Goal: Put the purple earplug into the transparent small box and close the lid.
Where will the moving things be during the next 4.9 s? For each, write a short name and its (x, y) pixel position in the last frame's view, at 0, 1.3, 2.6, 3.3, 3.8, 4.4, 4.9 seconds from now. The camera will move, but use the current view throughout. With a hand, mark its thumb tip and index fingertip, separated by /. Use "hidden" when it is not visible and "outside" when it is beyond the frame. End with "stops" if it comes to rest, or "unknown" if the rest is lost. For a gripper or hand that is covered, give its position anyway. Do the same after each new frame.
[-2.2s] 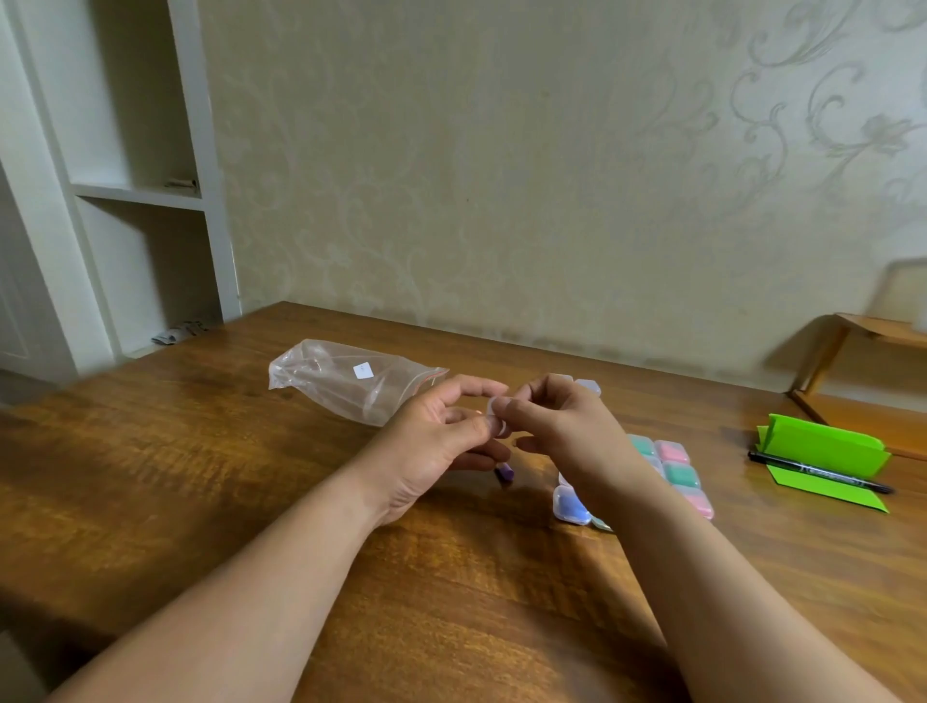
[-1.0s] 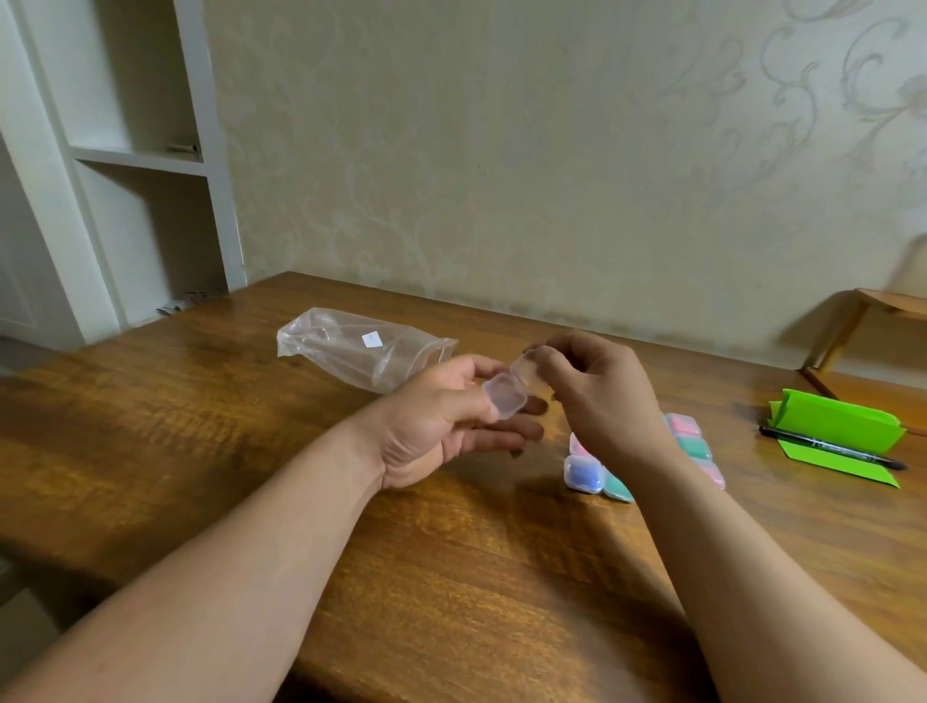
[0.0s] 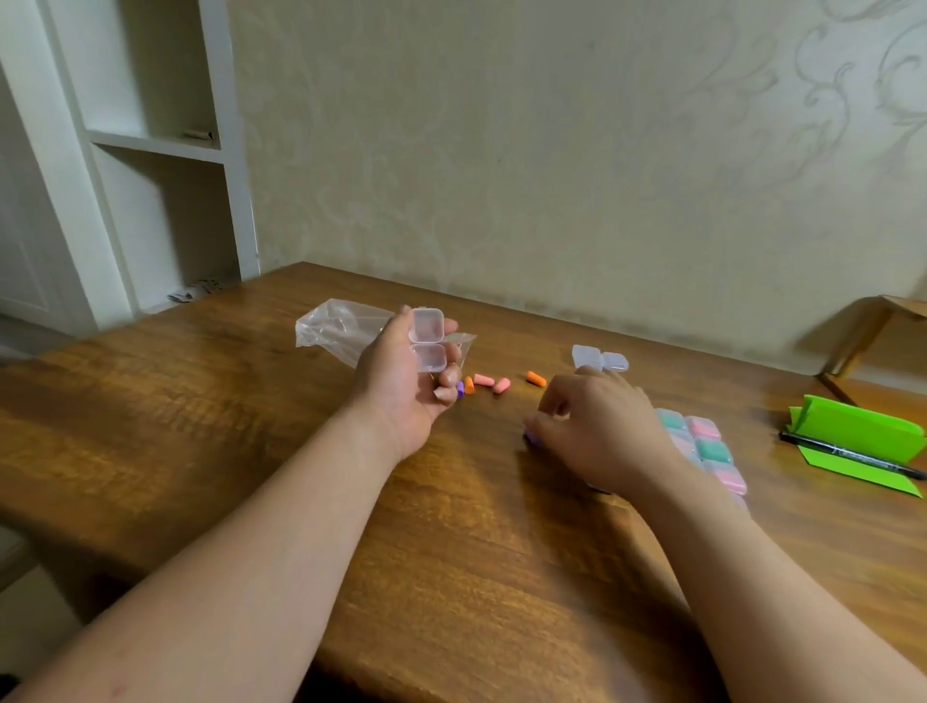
small clear rounded box: (427, 344) (494, 379) (424, 339) (496, 380) (501, 387) (509, 396) (499, 396)
purple earplug: (530, 438) (489, 402) (425, 358) (495, 401) (498, 411) (506, 416) hidden
purple earplug: (459, 388) hidden hidden (540, 364) (497, 396) (507, 406) hidden
left hand: (410, 313)/(455, 331) (479, 343)/(527, 371) (400, 307)/(448, 331) (479, 343)/(522, 373) (490, 351)/(534, 378) (495, 345)/(540, 384) (494, 366)/(531, 383)
right hand: (529, 413)/(540, 417) (496, 396)/(495, 389) (463, 378)/(470, 389) (549, 364)/(552, 362) (508, 392)/(504, 386) (539, 358)/(516, 354) (497, 411)/(510, 387)

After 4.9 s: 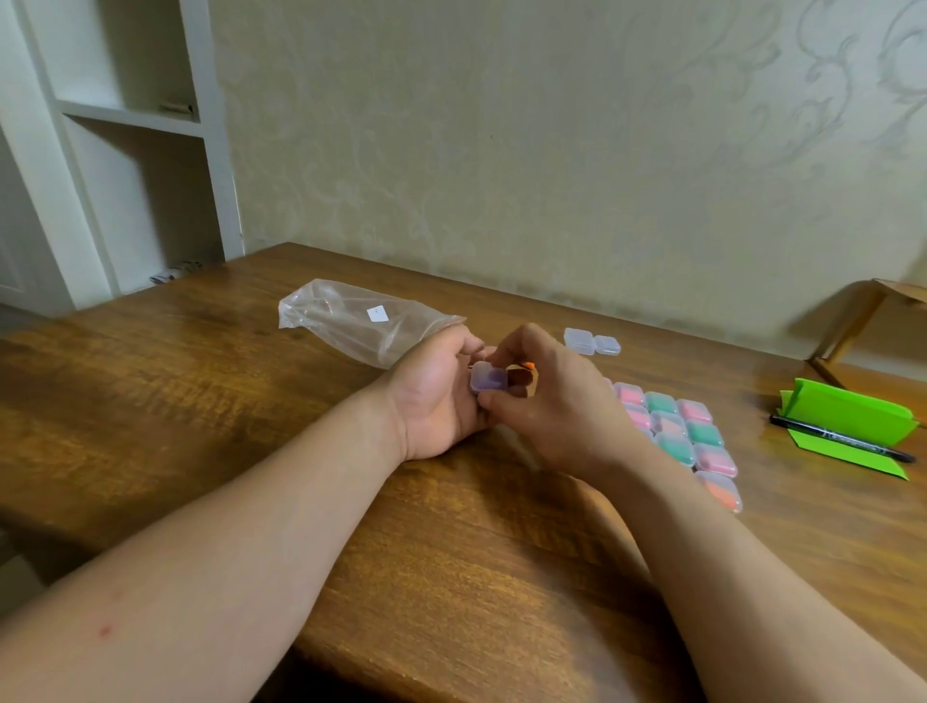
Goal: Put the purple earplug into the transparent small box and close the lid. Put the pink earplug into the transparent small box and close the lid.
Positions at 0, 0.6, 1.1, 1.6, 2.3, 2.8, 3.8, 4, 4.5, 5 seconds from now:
small clear rounded box: (488, 378) (498, 381) (518, 369) (568, 382) (563, 399) stops
small clear rounded box: (607, 345) (607, 345) (607, 345) (607, 345) (607, 345) (607, 345) (521, 353) (525, 369) (538, 362) (533, 371)
left hand: (483, 347)/(521, 365) (509, 370)/(533, 365) (522, 362)/(534, 374) (497, 336)/(506, 361) (490, 313)/(501, 318) (493, 301)/(505, 305) (507, 335)/(525, 345) (515, 359)/(527, 360) (536, 374)/(547, 344) (532, 371)/(538, 353)
right hand: (487, 394)/(500, 369) (496, 393)/(501, 334) (512, 378)/(511, 338) (553, 383)/(549, 361) (611, 334)/(605, 327) (614, 354)/(604, 319) (512, 361)/(517, 330) (515, 386)/(516, 343) (553, 349)/(545, 352) (547, 354)/(534, 365)

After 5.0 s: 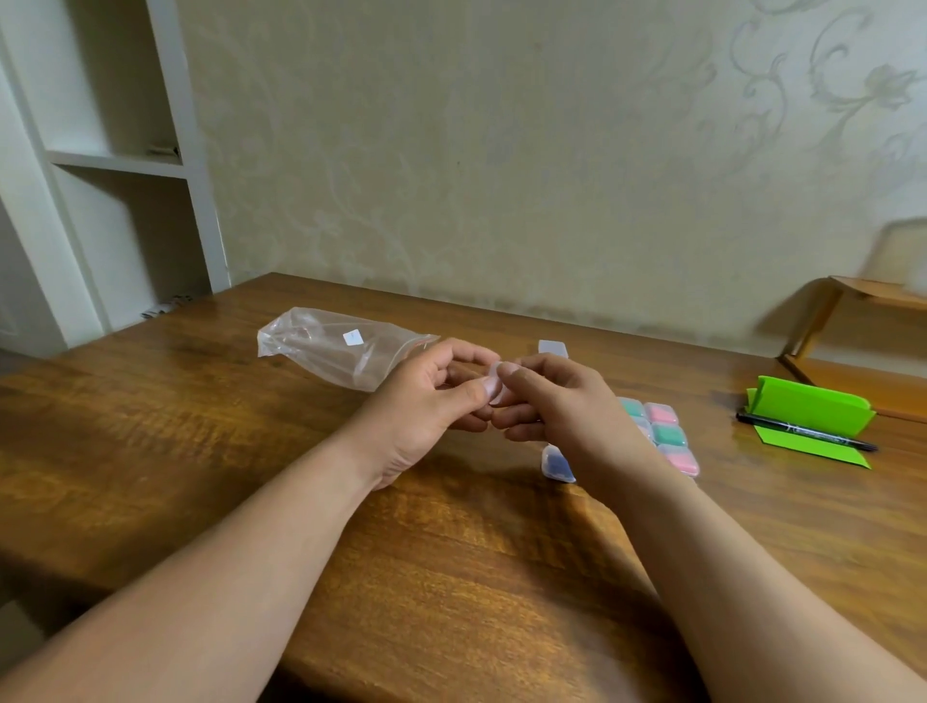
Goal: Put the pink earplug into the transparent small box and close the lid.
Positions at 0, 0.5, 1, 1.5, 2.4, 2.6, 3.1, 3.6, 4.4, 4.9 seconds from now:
small clear rounded box: (494, 384) (495, 393) (493, 397) (487, 404) (448, 380) (406, 346) (408, 347) (428, 360) (438, 355) (390, 343)
pink earplug: hidden hidden hidden hidden hidden (456, 385) hidden hidden (431, 382) (401, 365)
left hand: (494, 385)/(499, 367) (493, 379)/(509, 377) (488, 380)/(505, 382) (480, 382)/(492, 391) (453, 373)/(475, 369) (394, 323)/(434, 347) (395, 331)/(434, 342) (414, 338)/(451, 360) (422, 333)/(459, 342) (375, 320)/(413, 329)
right hand: (506, 367)/(498, 379) (502, 369)/(494, 387) (500, 373)/(494, 388) (498, 385)/(490, 400) (440, 345)/(438, 351) (473, 312)/(468, 329) (458, 378)/(468, 386) (471, 372)/(474, 372) (435, 372)/(434, 370) (460, 368)/(460, 361)

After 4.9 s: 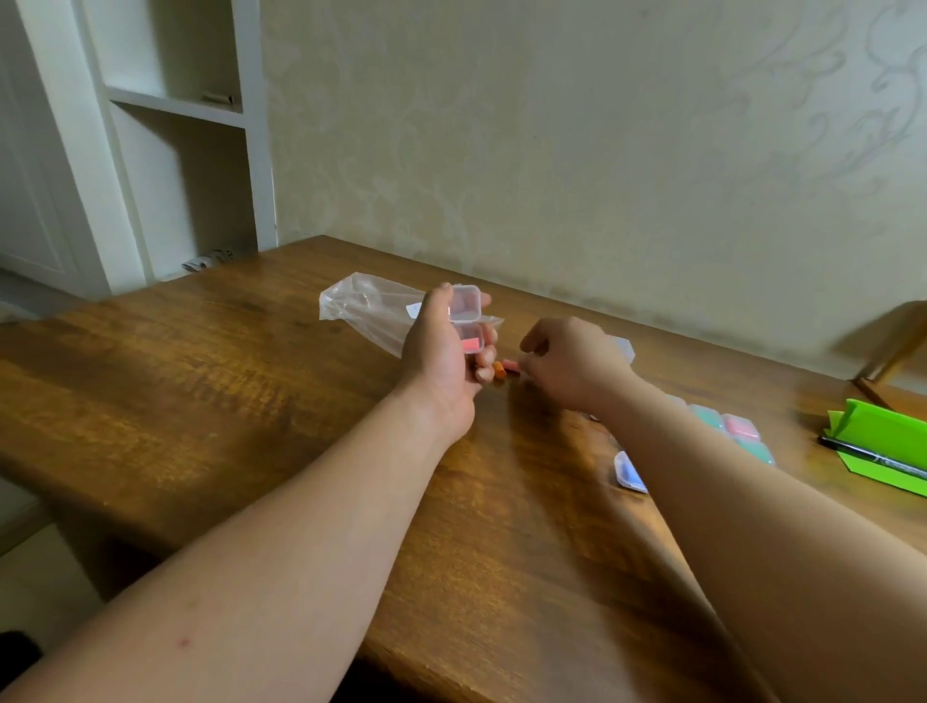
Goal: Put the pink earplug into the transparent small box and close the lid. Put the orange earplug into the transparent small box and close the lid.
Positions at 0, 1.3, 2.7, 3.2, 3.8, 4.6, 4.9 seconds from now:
small clear rounded box: (465, 320) (528, 346) (537, 380) (545, 371) (599, 417) (597, 434) (597, 434)
pink earplug: (471, 345) (520, 378) hidden hidden hidden hidden hidden
left hand: (454, 295)/(490, 309) (517, 322)/(553, 340) (543, 355)/(551, 354) (544, 340)/(556, 345) (533, 329)/(540, 336) (521, 303)/(537, 301) (523, 306)/(541, 304)
right hand: (527, 355)/(526, 347) (534, 359)/(529, 353) (531, 385)/(536, 328) (547, 372)/(542, 333) (590, 418)/(571, 397) (627, 348)/(605, 329) (605, 356)/(598, 346)

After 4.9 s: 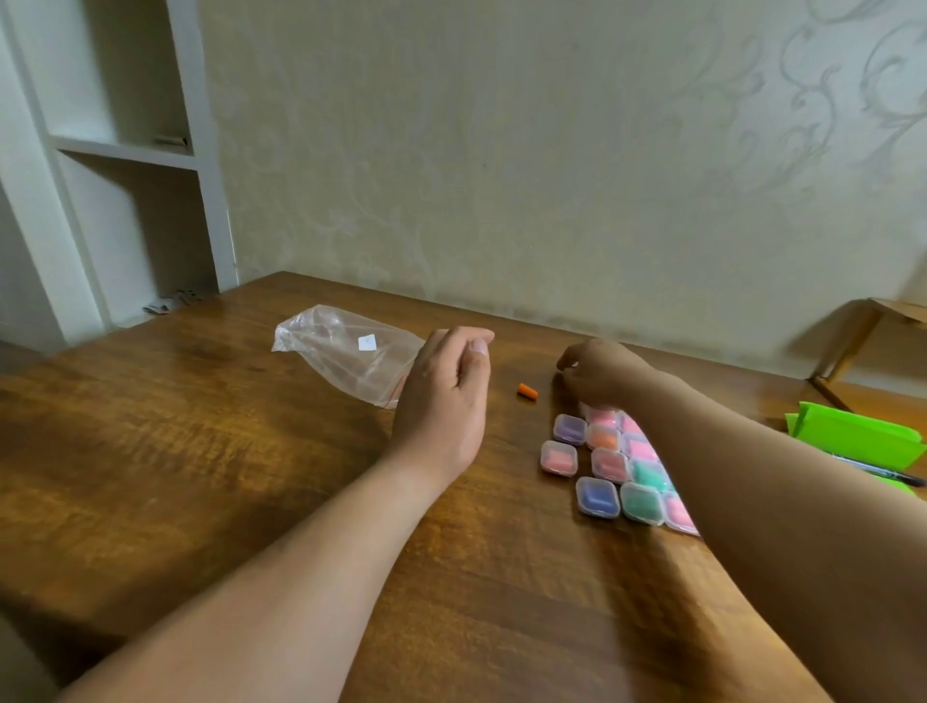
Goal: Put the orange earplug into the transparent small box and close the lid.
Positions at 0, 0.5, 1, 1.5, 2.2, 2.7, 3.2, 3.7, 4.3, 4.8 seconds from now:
clear rectangular box: (568, 368) (530, 367) (531, 386) (534, 393) (534, 401) (535, 406) (478, 377) (400, 348) (447, 373) (467, 374)
orange earplug: hidden hidden hidden hidden hidden hidden hidden (460, 401) (510, 360) (465, 395)
left hand: (473, 339)/(492, 334) (509, 364)/(511, 357) (507, 385)/(524, 351) (508, 379)/(533, 337) (495, 351)/(517, 369) (518, 366)/(540, 403) (473, 350)/(510, 363) (382, 321)/(420, 330) (439, 339)/(463, 354) (452, 338)/(493, 364)
right hand: (567, 376)/(560, 366) (524, 367)/(531, 348) (545, 376)/(534, 367) (533, 375)/(530, 387) (515, 359)/(497, 385) (547, 368)/(529, 367) (511, 321)/(499, 347) (470, 395)/(474, 392) (521, 361)/(525, 364) (474, 391)/(475, 391)

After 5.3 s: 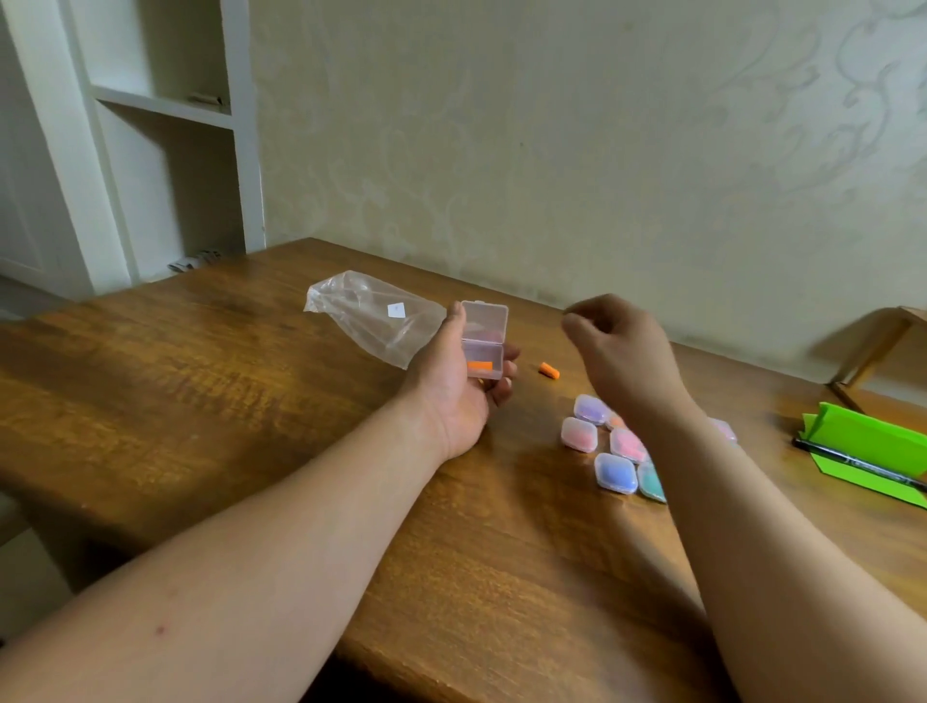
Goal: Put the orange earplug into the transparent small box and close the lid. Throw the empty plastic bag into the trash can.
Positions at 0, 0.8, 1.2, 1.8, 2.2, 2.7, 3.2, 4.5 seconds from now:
clear rectangular box: (484, 341) (491, 342) (509, 354) (512, 356) (495, 365) (524, 355) (538, 361) hidden
orange earplug: (481, 365) (489, 369) (505, 378) (508, 381) hidden hidden hidden hidden
orange earplug: (549, 371) (548, 350) (535, 322) (508, 371) hidden hidden hidden hidden
clear plastic zip bag: (375, 317) (375, 317) (375, 317) (375, 317) (375, 317) (375, 317) (375, 317) (348, 313)
left hand: (462, 305)/(499, 336) (466, 311)/(497, 339) (488, 316)/(525, 350) (491, 319)/(532, 354) (480, 313)/(517, 343) (518, 349)/(544, 362) (522, 342)/(536, 368) (304, 335)/(300, 306)
right hand: (573, 315)/(564, 312) (561, 350)/(561, 353) (548, 327)/(546, 325) (565, 324)/(557, 315) (501, 377)/(503, 362) (539, 351)/(541, 340) (532, 380)/(536, 346) (383, 342)/(377, 334)

